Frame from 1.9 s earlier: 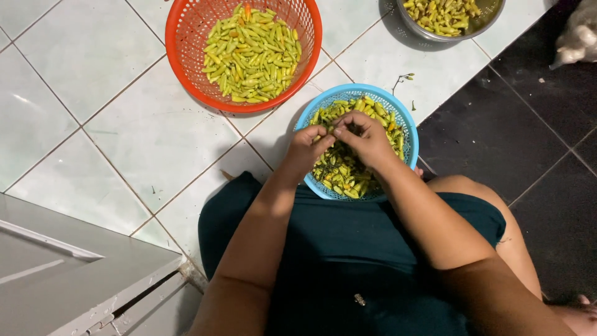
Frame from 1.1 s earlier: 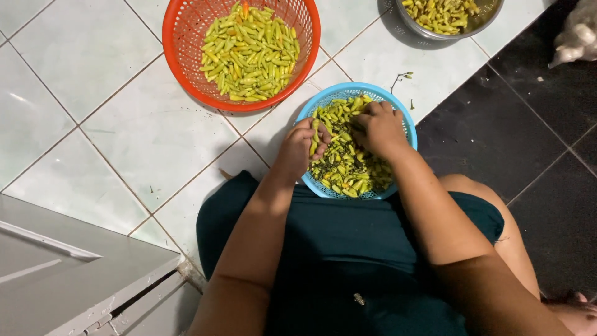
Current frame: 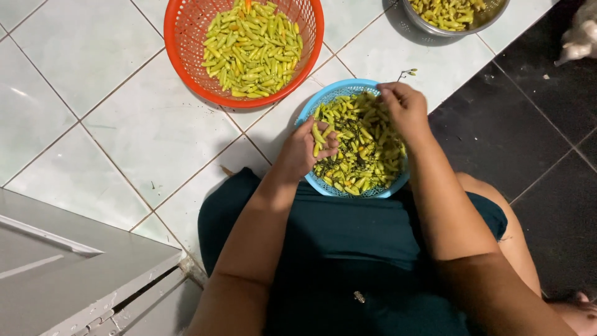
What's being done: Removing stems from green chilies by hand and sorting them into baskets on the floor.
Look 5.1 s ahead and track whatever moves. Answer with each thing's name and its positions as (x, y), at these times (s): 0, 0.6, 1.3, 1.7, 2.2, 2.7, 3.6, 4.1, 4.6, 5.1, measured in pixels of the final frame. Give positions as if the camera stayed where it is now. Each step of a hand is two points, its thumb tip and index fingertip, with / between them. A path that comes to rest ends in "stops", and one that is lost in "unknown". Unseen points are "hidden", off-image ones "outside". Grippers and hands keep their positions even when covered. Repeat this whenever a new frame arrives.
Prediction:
handful of green chilies: (318, 138) (314, 142) (316, 133) (314, 132) (322, 143) (330, 139) (321, 136) (312, 136) (318, 142) (334, 151)
green chili: hidden hidden hidden hidden (362, 132) (346, 136) hidden hidden hidden hidden
green chili: hidden hidden hidden hidden hidden hidden hidden hidden (390, 122) (351, 143)
left hand: (310, 115)/(325, 126) (317, 117)/(325, 127) (332, 130)/(332, 128) (328, 129)/(329, 127) (334, 133)/(335, 132) (347, 138)/(346, 134) (323, 127)/(326, 127) (312, 123)/(319, 122) (322, 122)/(328, 126) (347, 142)/(349, 146)
right hand: (382, 93)/(377, 89) (372, 107)/(372, 100) (340, 127)/(343, 129) (362, 125)/(363, 108) (359, 136)/(365, 132) (353, 137)/(357, 135) (367, 154)/(364, 141) (360, 162)/(361, 155) (393, 116)/(395, 114) (355, 141)/(357, 139)

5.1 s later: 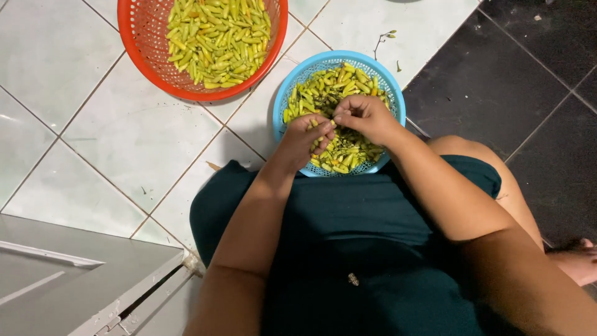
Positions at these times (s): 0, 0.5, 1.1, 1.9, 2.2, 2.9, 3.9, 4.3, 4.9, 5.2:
handful of green chilies: (316, 133) (316, 134) (310, 130) (316, 134) (317, 134) (309, 123) (312, 125) (308, 124) (303, 123) (299, 123)
green chili: hidden hidden hidden (335, 128) (331, 129) (327, 117) hidden hidden hidden hidden
green chili: hidden hidden hidden hidden hidden hidden (331, 116) (327, 113) (314, 107) (310, 114)
left hand: (328, 123)/(331, 126) (328, 117)/(328, 126) (315, 113)/(326, 120) (329, 126)/(335, 125) (329, 124)/(334, 126) (324, 120)/(324, 117) (322, 114)/(321, 108) (322, 115)/(320, 113) (308, 111)/(306, 108) (303, 111)/(304, 103)
right hand: (335, 121)/(337, 118) (334, 108)/(342, 111) (372, 120)/(355, 105) (340, 128)/(341, 122) (339, 124)/(341, 120) (335, 113)/(342, 117) (337, 119)/(339, 111) (342, 111)/(344, 114) (340, 121)/(333, 113) (333, 123)/(333, 121)

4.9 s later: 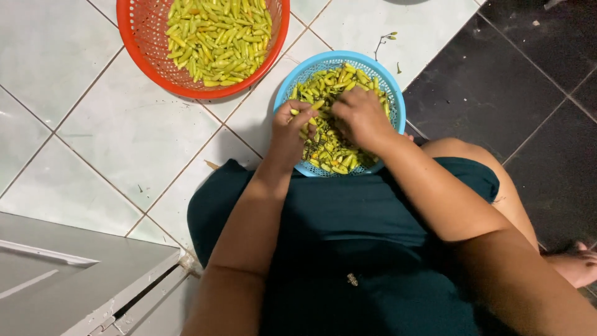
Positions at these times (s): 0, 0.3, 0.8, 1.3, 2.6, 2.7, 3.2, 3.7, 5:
handful of green chilies: (305, 121) (301, 122) (319, 138) (320, 140) (320, 133) (322, 142) (325, 144) (313, 133) (320, 137)
left hand: (310, 109)/(308, 107) (305, 109)/(306, 101) (335, 132)/(332, 136) (327, 120)/(334, 129) (329, 118)/(326, 127) (335, 125)/(327, 135) (335, 128)/(334, 136) (317, 119)/(327, 117) (325, 118)/(333, 124)
right hand: (341, 120)/(335, 112) (335, 122)/(335, 120) (339, 120)/(345, 121) (345, 98)/(353, 101) (333, 119)/(334, 117) (336, 116)/(333, 112) (335, 117)/(344, 122) (373, 118)/(370, 105) (336, 111)/(348, 115)

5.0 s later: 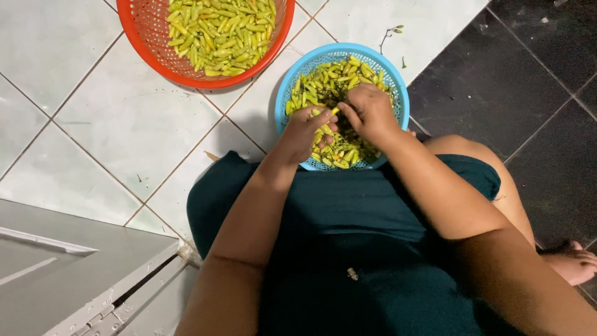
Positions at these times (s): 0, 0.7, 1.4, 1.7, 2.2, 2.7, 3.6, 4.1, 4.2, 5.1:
green chili: hidden hidden (348, 109) (331, 97) (332, 97) (306, 96) (315, 109) (316, 111) (313, 111) (307, 111)
left hand: (327, 111)/(335, 117) (177, 84)/(195, 50) (348, 121)/(345, 108) (331, 98)/(332, 102) (333, 99)/(333, 98) (306, 98)/(310, 91) (330, 105)/(333, 103) (334, 107)/(335, 102) (331, 104)/(332, 99) (312, 93)/(313, 96)
right hand: (339, 104)/(351, 109) (365, 119)/(354, 103) (354, 111)/(355, 107) (343, 111)/(343, 111) (343, 104)/(348, 112) (357, 120)/(361, 120) (339, 111)/(343, 103) (344, 101)/(351, 104) (347, 95)/(355, 97) (342, 99)/(348, 99)

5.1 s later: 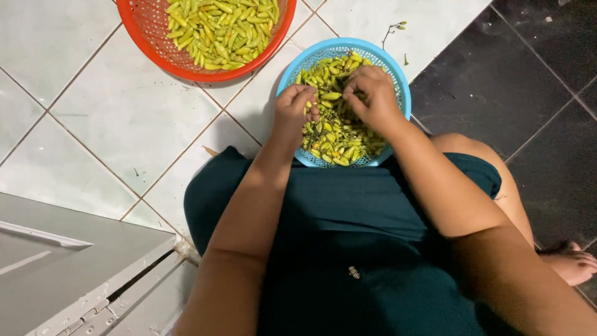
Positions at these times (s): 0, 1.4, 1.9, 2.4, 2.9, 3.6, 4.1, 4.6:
blue plastic basket of chilies: (343, 103) (343, 103) (343, 103) (343, 103) (345, 96) (339, 77) (335, 85) (336, 92)
green chili: (308, 105) (306, 102) (308, 101) (313, 107) (279, 93) hidden hidden hidden
green chili: hidden (333, 104) (332, 101) (325, 93) hidden hidden hidden hidden
left hand: (312, 88)/(314, 90) (327, 97)/(323, 98) (328, 101)/(326, 100) (319, 95)/(329, 86) (277, 73)/(279, 73) (278, 95)/(269, 114) (279, 96)/(266, 115) (269, 90)/(258, 109)
right hand: (343, 94)/(349, 94) (332, 105)/(335, 99) (340, 99)/(344, 101) (368, 79)/(366, 55) (386, 69)/(393, 60) (413, 47)/(406, 55) (408, 52)/(402, 62) (360, 77)/(362, 53)

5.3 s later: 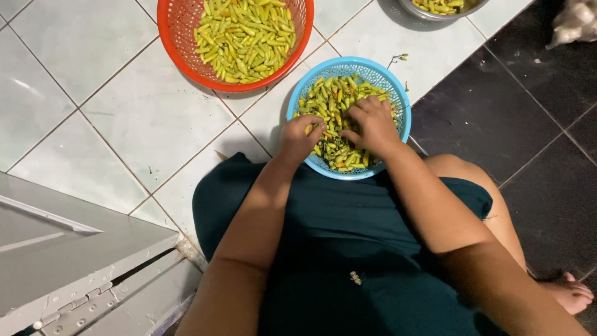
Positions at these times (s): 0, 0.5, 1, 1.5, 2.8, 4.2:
green chili: hidden hidden hidden hidden (353, 109) (335, 129)
left hand: (323, 125)/(322, 118) (323, 123)/(325, 119) (329, 128)/(326, 122) (323, 125)/(321, 120) (331, 124)/(328, 119) (329, 124)/(334, 134)
right hand: (342, 133)/(348, 116) (340, 125)/(346, 118) (331, 126)/(337, 125) (339, 121)/(342, 122) (358, 115)/(358, 114) (340, 130)/(344, 126)

